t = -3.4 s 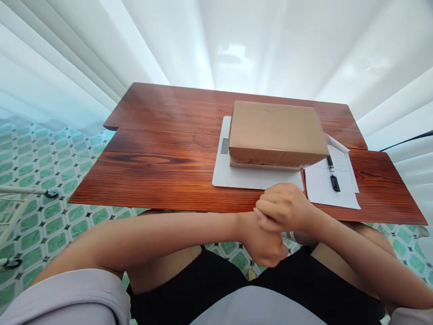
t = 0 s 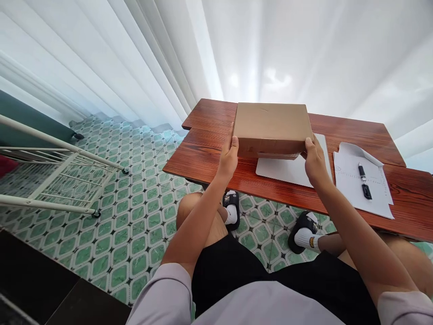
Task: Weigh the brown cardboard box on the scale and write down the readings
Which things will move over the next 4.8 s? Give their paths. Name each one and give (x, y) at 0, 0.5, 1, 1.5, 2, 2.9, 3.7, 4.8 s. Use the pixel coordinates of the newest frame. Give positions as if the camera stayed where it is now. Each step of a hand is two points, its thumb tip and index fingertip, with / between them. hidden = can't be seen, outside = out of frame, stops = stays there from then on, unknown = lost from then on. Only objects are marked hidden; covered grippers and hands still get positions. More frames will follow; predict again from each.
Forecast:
brown cardboard box: (272, 129) (235, 128) (226, 135) stops
black pen with silver band: (364, 181) (364, 181) (364, 181) (364, 181) (364, 181) (364, 181) (360, 185) (388, 172)
left hand: (237, 135)/(240, 123) (197, 136)/(200, 124) unknown
right hand: (308, 138)/(301, 127) (265, 129)/(260, 121) (251, 134)/(246, 128) (250, 135)/(246, 128) (262, 136)/(262, 127) (362, 159)/(353, 154) (357, 173)/(353, 169) (366, 157)/(355, 163)

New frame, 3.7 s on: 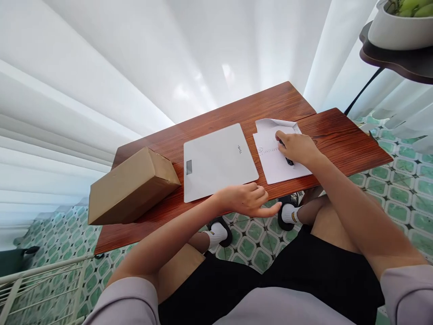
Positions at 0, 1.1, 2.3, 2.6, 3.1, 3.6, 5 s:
black pen with silver band: (286, 154) (285, 140) (283, 141) (283, 140) (283, 141) (283, 140) (286, 149)
left hand: (266, 202)/(279, 205) (294, 199)/(300, 196) (289, 191)/(291, 192) (289, 192)/(291, 192) (288, 191)/(291, 192) (287, 190)/(290, 192) (290, 194)/(294, 191)
right hand: (281, 144)/(278, 141) (266, 133)/(267, 140) (263, 145)/(272, 151) (264, 145)/(272, 151) (265, 145)/(273, 151) (265, 144)/(273, 150) (287, 136)/(276, 137)

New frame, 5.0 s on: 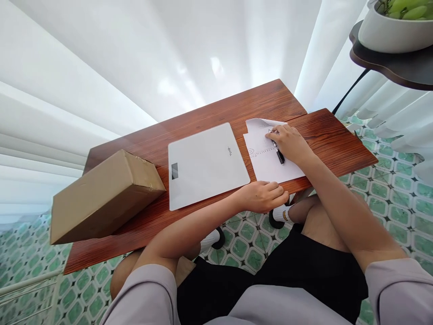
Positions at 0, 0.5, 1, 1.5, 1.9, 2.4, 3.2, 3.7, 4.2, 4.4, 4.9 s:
brown cardboard box: (106, 196) (106, 196) (106, 196) (106, 196) (106, 196) (111, 195) (113, 192) (108, 193) (95, 183) (112, 172) (169, 147)
left hand: (282, 198)/(286, 194) (281, 203)/(291, 202) (231, 200)/(236, 197) (110, 218)/(113, 200) outside (51, 226)/(46, 213) (61, 227)/(65, 214) (61, 228)/(60, 214) (38, 230)/(41, 212) (53, 218)/(54, 195) (122, 182)/(114, 162)
right hand: (278, 137)/(267, 138) (250, 138)/(245, 139) (235, 151)/(233, 151) (219, 161)/(216, 159) (142, 175)/(147, 162) (120, 174)/(142, 156) (125, 176)/(134, 166) (115, 186)/(126, 167) (104, 185)/(124, 154) (128, 179)/(145, 144) (192, 156)/(201, 126)

